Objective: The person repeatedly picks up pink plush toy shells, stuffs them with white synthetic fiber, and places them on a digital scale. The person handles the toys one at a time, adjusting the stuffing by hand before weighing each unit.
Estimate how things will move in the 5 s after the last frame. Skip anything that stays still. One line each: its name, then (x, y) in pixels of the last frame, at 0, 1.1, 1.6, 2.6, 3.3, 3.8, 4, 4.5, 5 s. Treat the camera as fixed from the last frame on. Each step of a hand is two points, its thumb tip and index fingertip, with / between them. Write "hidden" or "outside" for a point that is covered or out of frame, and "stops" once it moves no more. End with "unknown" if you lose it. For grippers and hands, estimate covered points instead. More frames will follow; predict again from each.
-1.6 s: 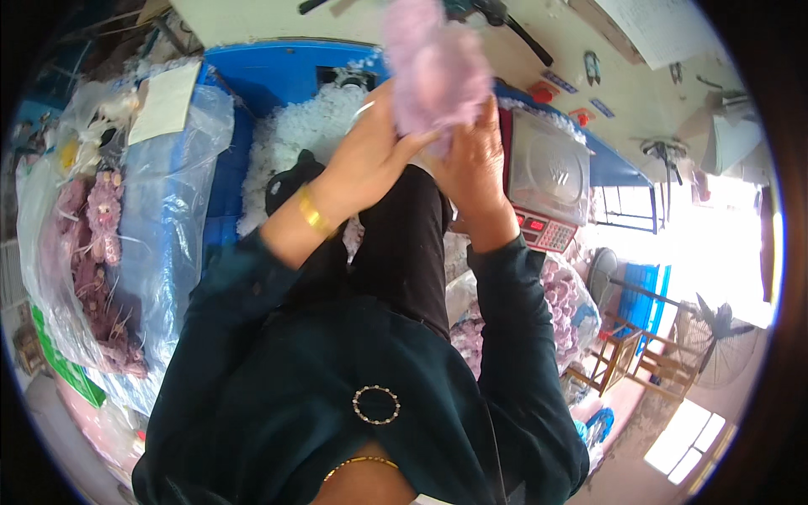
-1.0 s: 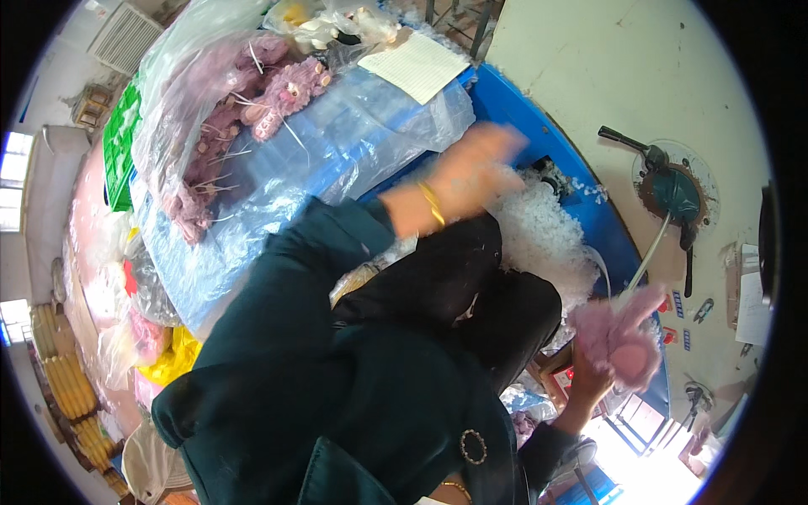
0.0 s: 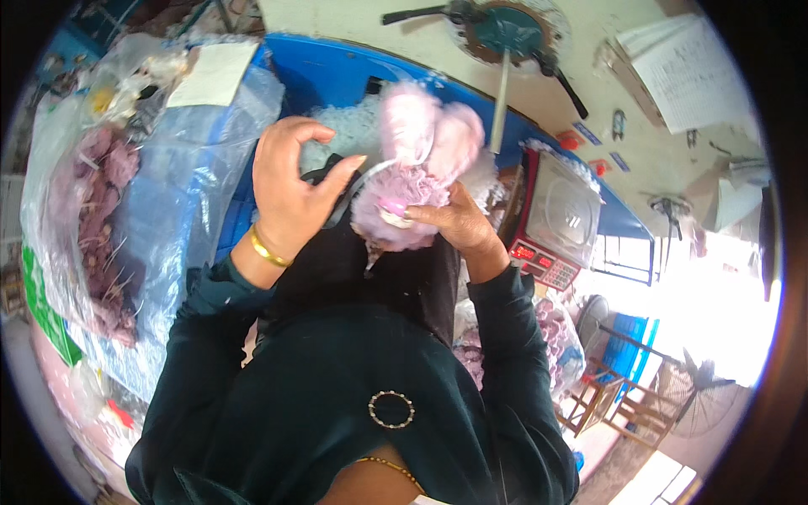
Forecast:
pink plush bunny toy: (410, 183) (486, 200) (485, 128) (498, 123) (475, 164) (464, 180) (490, 101) (472, 147) (470, 132)
left hand: (371, 169)/(359, 148) (454, 198)/(464, 161) (468, 100)/(469, 105) (488, 148)/(474, 125) (451, 129)/(458, 131) (463, 135)/(479, 140) (482, 126)/(482, 134) (460, 182)/(457, 159) (480, 176)/(473, 176)
right hand: (407, 214)/(398, 180) (469, 218)/(476, 178) (493, 102)/(511, 96) (507, 73)/(508, 81) (505, 168)/(474, 162) (460, 193)/(480, 199) (489, 96)/(500, 101) (481, 131)/(491, 139) (482, 92)/(493, 107)

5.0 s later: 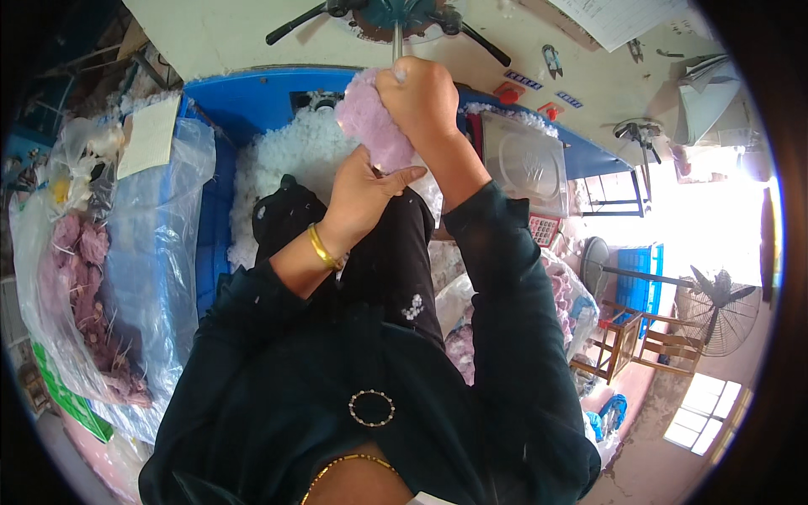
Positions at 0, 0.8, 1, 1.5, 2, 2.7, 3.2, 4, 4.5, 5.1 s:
pink plush bunny toy: (374, 120) (380, 133) (385, 103) (385, 100) (385, 116) (382, 95) (391, 105) (396, 112) (381, 105) (476, 154)
left hand: (403, 159)/(398, 162) (367, 152)/(375, 139) (393, 144)/(395, 128) (391, 140)/(388, 113) (363, 118)/(381, 113) (403, 123)/(412, 114) (410, 143)/(410, 117) (398, 145)/(375, 110) (380, 126)/(371, 99) (338, 206)/(350, 189)
right hand: (384, 75)/(402, 86) (398, 109)/(412, 123) (407, 110)/(414, 126) (398, 98)/(413, 113) (408, 122)/(415, 131) (385, 125)/(404, 85) (390, 143)/(425, 82) (395, 120)/(418, 94) (367, 101)/(403, 87) (473, 173)/(495, 135)

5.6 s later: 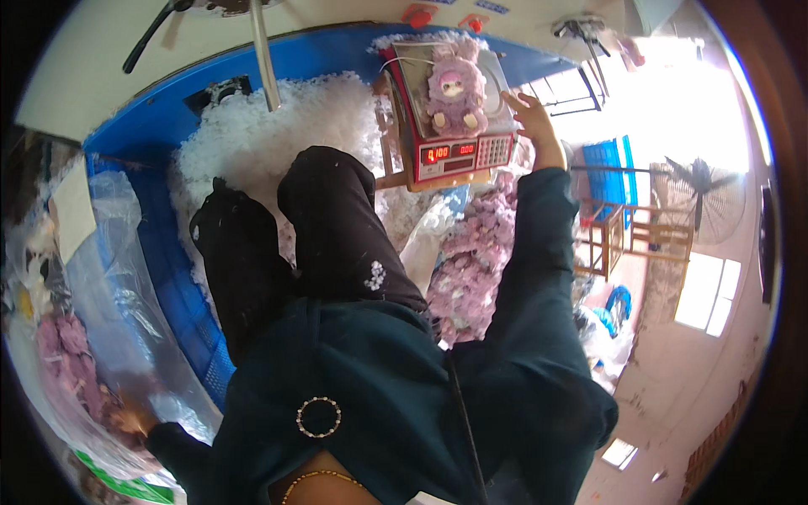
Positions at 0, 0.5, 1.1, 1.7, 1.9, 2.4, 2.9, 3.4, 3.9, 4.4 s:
pink plush bunny toy: (456, 91) (437, 91) (280, 71) (378, 109) hidden hidden hidden hidden hidden hidden
pink plush bunny toy: hidden hidden (126, 414) (135, 275) (182, 259) (269, 256) (281, 177) (284, 204) (304, 229) (289, 128)
left hand: (117, 384)/(106, 395) (119, 403)/(114, 421) (136, 416)/(132, 426) (134, 307)/(118, 284) (173, 285)/(158, 234) (240, 223)/(245, 219) (238, 181)/(218, 158) (270, 200)/(298, 211) (284, 247)/(286, 212) (258, 116)/(256, 90)
right hand: (501, 96)/(514, 96) (430, 89)/(444, 79) (268, 135)/(293, 61) (383, 171)/(399, 106) (494, 181)/(499, 142) (259, 245)/(262, 230) (272, 203)/(270, 168) (295, 230)/(297, 214) (313, 224)/(289, 213) (313, 111)/(299, 93)

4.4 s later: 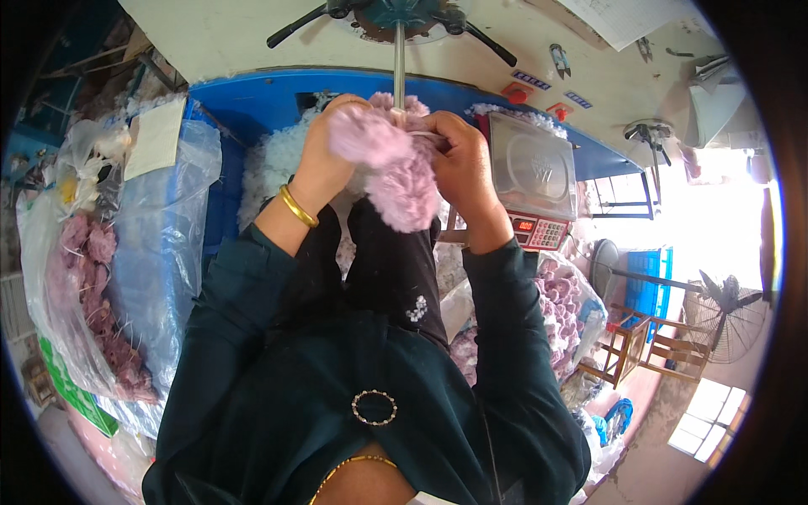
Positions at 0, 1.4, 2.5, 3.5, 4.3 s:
pink plush bunny toy: (394, 158) (406, 96) (363, 161) (379, 107) (378, 92)
left hand: (370, 138)/(377, 116) (402, 137)/(385, 112) (362, 141)/(390, 144) (363, 116)/(380, 122) (393, 109)/(393, 109)
right hand: (418, 151)/(412, 132) (415, 36)/(429, 35) (366, 202)/(392, 189) (387, 80)/(403, 83) (388, 64)/(400, 74)

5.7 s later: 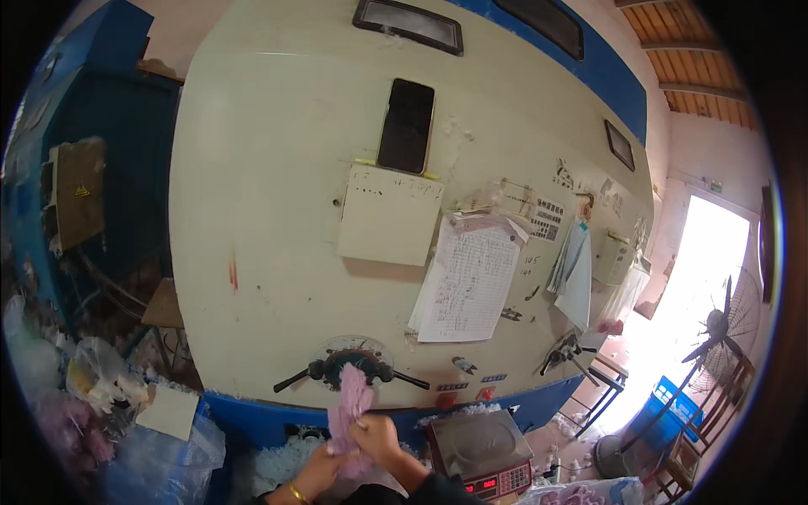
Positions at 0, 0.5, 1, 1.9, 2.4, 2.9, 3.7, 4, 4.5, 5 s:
pink plush bunny toy: (350, 417) (361, 438) (348, 421) (368, 410) (360, 419) (352, 458) (482, 444) (396, 451) (370, 433) (367, 445)
left hand: (358, 456)/(361, 445) (341, 428)/(356, 437) (361, 437)/(366, 432) (374, 437)/(357, 419) (368, 446)/(357, 423) (355, 483)/(351, 459) (279, 487)/(283, 490) (333, 504)/(330, 489) (372, 458)/(361, 432) (354, 478)/(339, 448)
right hand: (351, 422)/(360, 428) (362, 425)/(365, 432) (358, 454)/(357, 418) (356, 448)/(368, 419) (352, 456)/(359, 428) (366, 485)/(376, 448) (505, 417)/(515, 427) (400, 477)/(404, 453) (355, 463)/(365, 431) (358, 446)/(363, 425)

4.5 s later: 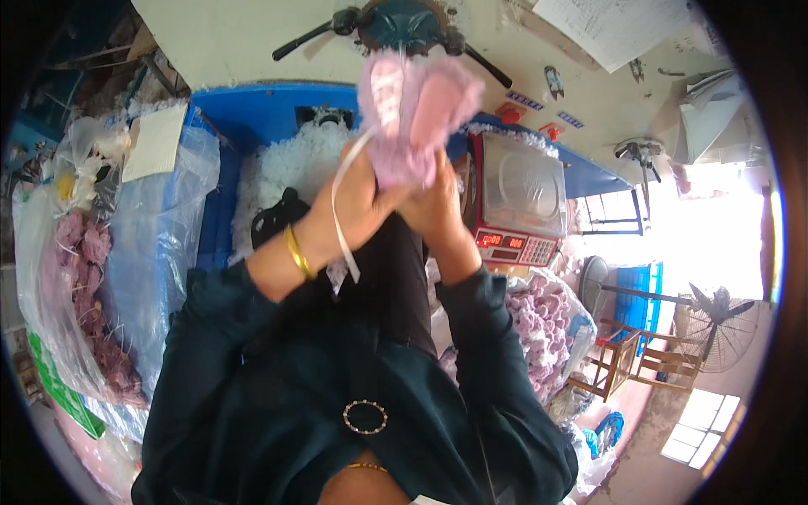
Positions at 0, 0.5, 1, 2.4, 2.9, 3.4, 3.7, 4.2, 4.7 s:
pink plush bunny toy: (410, 133) (402, 151) (427, 130) hidden hidden hidden hidden hidden hidden
pink plush bunny toy: hidden hidden hidden (190, 228) (312, 242) (368, 215) (372, 225) (375, 231) (369, 138)
left hand: (409, 178)/(401, 131) (375, 210)/(362, 153) (401, 197)/(397, 172) (200, 266)/(197, 262) (291, 203)/(292, 168) (345, 216)/(361, 202) (353, 230)/(368, 215) (362, 207)/(360, 200) (370, 121)/(378, 123)
right hand: (381, 178)/(407, 130) (392, 154)/(405, 120) (437, 151)/(430, 141) (447, 226)/(447, 207) (320, 237)/(313, 219) (367, 234)/(353, 188) (377, 250)/(371, 217) (389, 234)/(383, 215) (397, 120)/(407, 97)

